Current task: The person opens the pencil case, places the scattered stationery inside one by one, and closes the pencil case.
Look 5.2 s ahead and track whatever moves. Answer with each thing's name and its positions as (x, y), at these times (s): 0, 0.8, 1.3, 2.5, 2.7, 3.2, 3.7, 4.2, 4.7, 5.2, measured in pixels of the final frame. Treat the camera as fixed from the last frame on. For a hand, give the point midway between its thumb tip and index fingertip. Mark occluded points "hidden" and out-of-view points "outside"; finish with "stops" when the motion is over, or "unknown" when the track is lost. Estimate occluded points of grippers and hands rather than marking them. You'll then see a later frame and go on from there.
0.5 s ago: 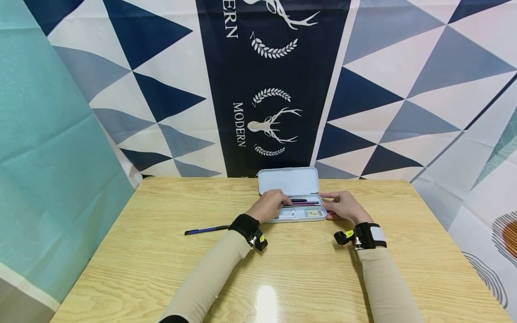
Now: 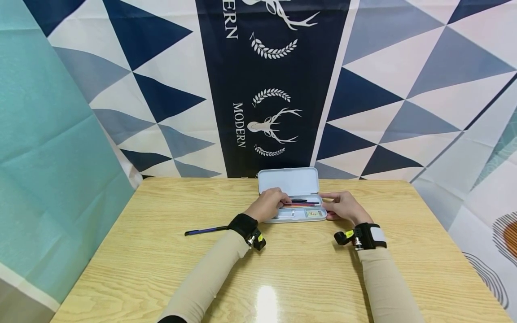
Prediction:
left hand: (295, 203) (290, 202) (285, 206) (277, 222) (269, 223) (247, 226) (228, 224) (216, 229) (209, 231) (209, 233)

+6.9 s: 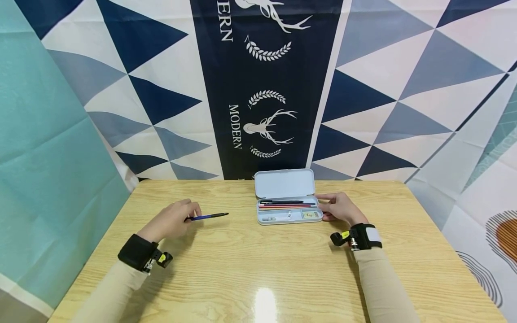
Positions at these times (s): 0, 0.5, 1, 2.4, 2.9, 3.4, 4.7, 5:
blue pen with black grip: (206, 217) (210, 211) (218, 208) (253, 201) (265, 201) (274, 201) (286, 206) (286, 207)
left hand: (203, 220) (207, 214) (215, 210) (249, 202) (260, 202) (270, 201) (284, 206) (283, 206)

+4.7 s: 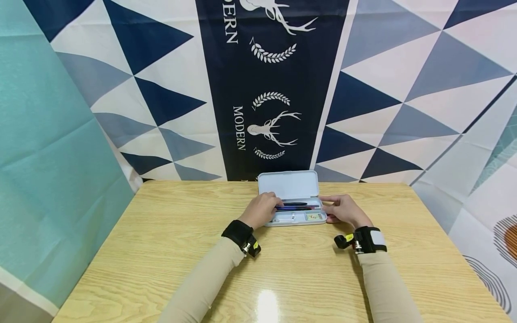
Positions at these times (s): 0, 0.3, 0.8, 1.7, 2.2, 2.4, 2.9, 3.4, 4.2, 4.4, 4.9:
left hand: (288, 208) (287, 207) (290, 202) (272, 206) (275, 215) stops
right hand: (329, 203) (329, 203) (329, 203) (330, 203) (330, 204) (329, 204) (329, 204) (329, 202) (300, 169) (298, 172) (303, 176)

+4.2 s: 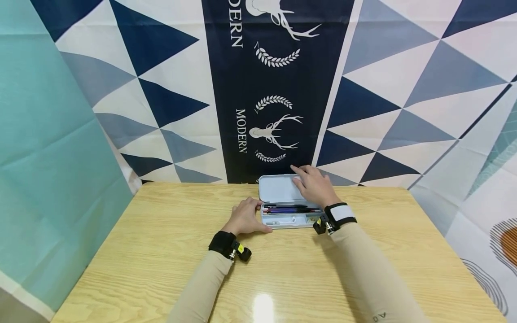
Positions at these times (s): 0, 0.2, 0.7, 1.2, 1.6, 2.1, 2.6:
right hand: (300, 172) (298, 174) (303, 178) (304, 207) (301, 213) (301, 215) unknown

